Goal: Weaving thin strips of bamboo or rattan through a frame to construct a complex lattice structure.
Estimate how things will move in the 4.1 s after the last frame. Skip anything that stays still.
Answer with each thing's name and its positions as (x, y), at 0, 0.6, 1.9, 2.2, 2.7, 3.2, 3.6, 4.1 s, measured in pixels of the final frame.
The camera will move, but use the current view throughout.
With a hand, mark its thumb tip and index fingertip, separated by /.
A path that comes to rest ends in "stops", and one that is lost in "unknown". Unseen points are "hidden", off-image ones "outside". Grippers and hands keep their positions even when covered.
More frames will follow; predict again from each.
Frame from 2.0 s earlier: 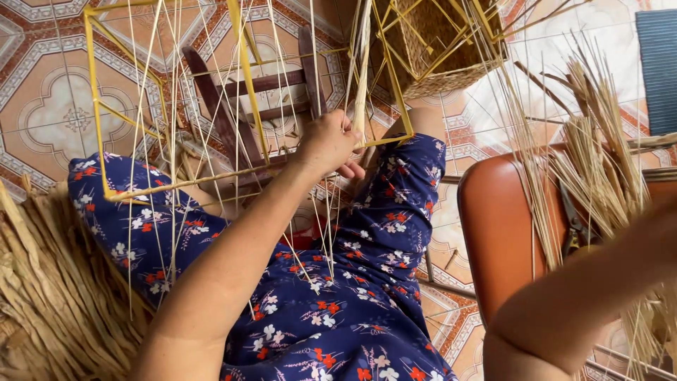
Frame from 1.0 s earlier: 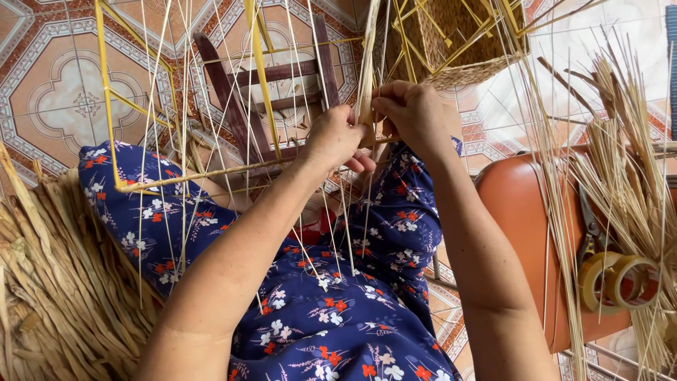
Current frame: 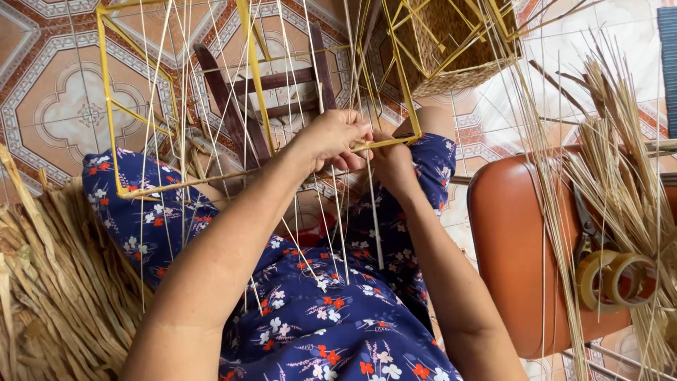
flat dried fiber strand: (365, 95) (464, 81) (440, 109) (444, 65) (443, 28) (428, 26) (420, 16) (382, 33)
thin bamboo stick: (357, 90) (356, 84) (382, 88) (372, 89) (374, 83) (372, 88) stops
left hand: (366, 129)/(368, 139) (385, 146)/(372, 137) (374, 151)/(365, 101) (373, 138)/(366, 107) (374, 122)/(377, 124) (370, 139)/(372, 135) (385, 137)/(381, 141) (382, 135)/(378, 140)
right hand: (369, 145)/(367, 145) (508, 103)/(475, 105) (466, 111)/(436, 114) (471, 65)/(443, 65) (467, 27)/(440, 30) (450, 22)/(426, 27) (512, 60)/(467, 72) (372, 206)/(363, 216)

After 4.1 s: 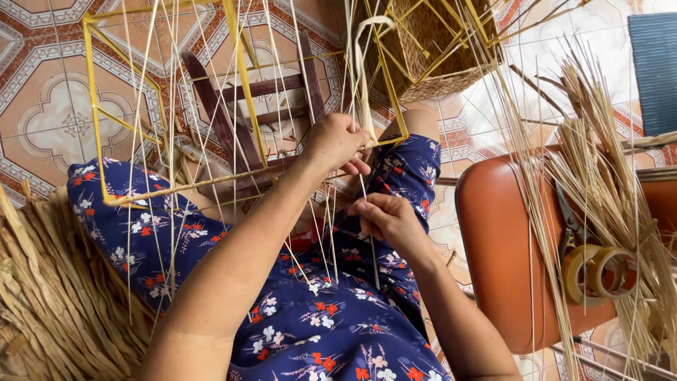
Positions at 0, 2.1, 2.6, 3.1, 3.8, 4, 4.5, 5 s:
flat dried fiber strand: (362, 32) (349, 28) (348, 26) (350, 28) (346, 33) (346, 32) (358, 46) (388, 154)
left hand: (367, 133)/(363, 138) (360, 126)/(354, 130) (362, 126)/(357, 131) (358, 125)/(357, 126) (358, 125)/(361, 124) (361, 122)/(358, 125) (358, 130)/(367, 127) (368, 121)/(369, 134)

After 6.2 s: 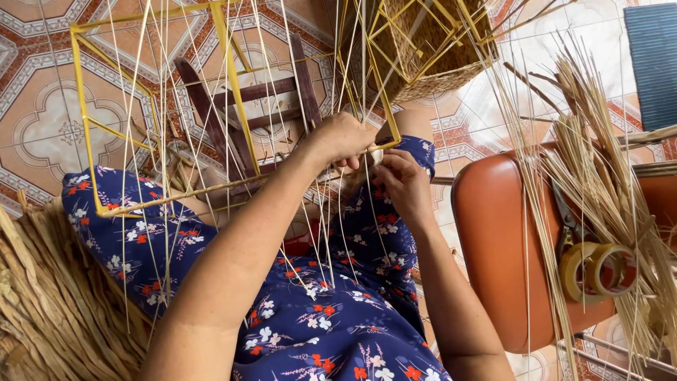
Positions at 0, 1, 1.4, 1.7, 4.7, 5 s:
flat dried fiber strand: (377, 157) (428, 61) (377, 46) (376, 47) (363, 36) (364, 36)
thin bamboo stick: (363, 90) (344, 89) (339, 92) (339, 90) (349, 88) (350, 88)
left hand: (372, 136)/(367, 151) (388, 144)/(382, 144) (373, 130)/(369, 140) (376, 129)/(370, 139) (372, 124)/(370, 130) (369, 127)/(372, 127)
right hand: (379, 168)/(379, 154) (446, 69)/(416, 69) (531, 195)/(537, 195) (527, 217)/(536, 220) unknown

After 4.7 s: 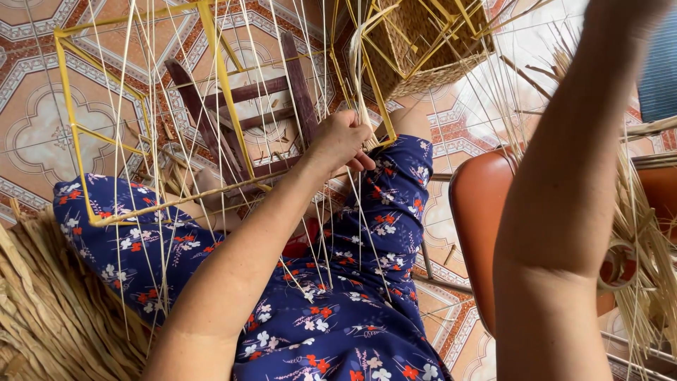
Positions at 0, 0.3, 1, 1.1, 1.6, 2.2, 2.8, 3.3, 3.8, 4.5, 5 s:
flat dried fiber strand: (358, 40) (358, 40) (358, 39) (357, 40) (358, 40) (356, 34) (360, 44) (320, 76) (433, 173) (418, 95) (407, 36)
thin bamboo stick: (344, 93) (345, 93) (341, 94) (340, 95) (333, 95) (331, 94) (328, 92) (331, 93) (332, 91) stops
thin bamboo stick: hidden hidden (374, 97) (373, 100) (374, 118) (373, 117) (373, 114) (374, 115) (373, 113) (379, 124) (380, 124)
left hand: (368, 129)/(366, 135) (365, 132)/(368, 131) (367, 129)/(371, 129) (366, 129)/(371, 129) (367, 128)/(366, 130) (367, 128)/(361, 126) (359, 127)/(362, 121) (360, 130)/(372, 130) (374, 122)/(377, 134) (388, 137)/(377, 117) (387, 140)/(383, 142)

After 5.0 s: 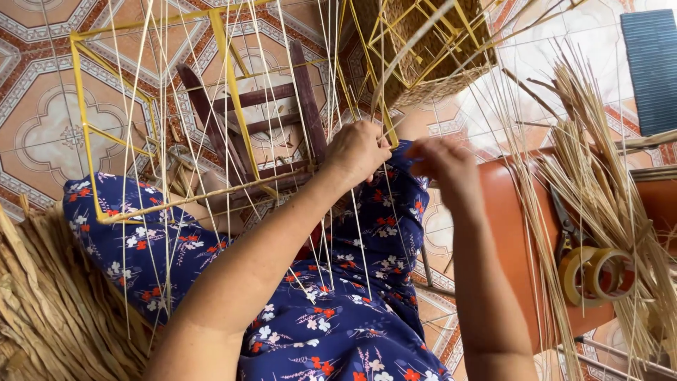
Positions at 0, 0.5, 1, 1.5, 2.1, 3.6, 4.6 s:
flat dried fiber strand: (407, 48) (387, 161) (433, 132) (415, 77) (407, 115) (388, 124) (415, 149)
thin bamboo stick: (381, 132) (380, 136) (380, 133) (375, 136) (376, 137) (370, 140) (372, 147)
left hand: (388, 148)/(383, 150) (385, 150)/(382, 151) (384, 141)/(382, 136) (378, 138)/(379, 136) (388, 146)/(383, 151) (382, 143)/(376, 148) (401, 151)/(395, 139)
right hand: (429, 141)/(417, 144) (385, 168)/(394, 158) (440, 132)/(424, 143) (419, 81)/(403, 94) (390, 165)/(395, 162) (401, 128)/(389, 120) (453, 145)/(444, 143)

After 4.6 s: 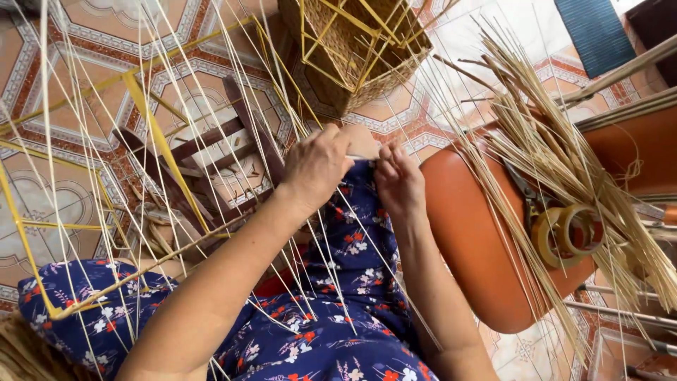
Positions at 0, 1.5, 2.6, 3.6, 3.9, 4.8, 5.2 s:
yellow wire basket frame: (175, 169) (170, 163) (169, 162) (154, 181) stops
flat dried fiber strand: (362, 158) (344, 146) (362, 124) (343, 112) stops
bundle of thin bamboo sticks: (481, 175) (481, 175) (481, 175) (482, 208) (472, 204) (323, 166) (216, 38)
left hand: (353, 161)/(343, 151) (345, 142)/(346, 140) (347, 146)/(346, 155) (339, 243)/(344, 222) (403, 270)/(408, 242) (309, 124)/(335, 127) outside
right hand: (402, 143)/(395, 143) (347, 157)/(350, 152) (411, 92)/(408, 94) (485, 221)/(472, 220) (481, 249)/(460, 243) (359, 213)/(337, 211) (396, 157)/(372, 140)

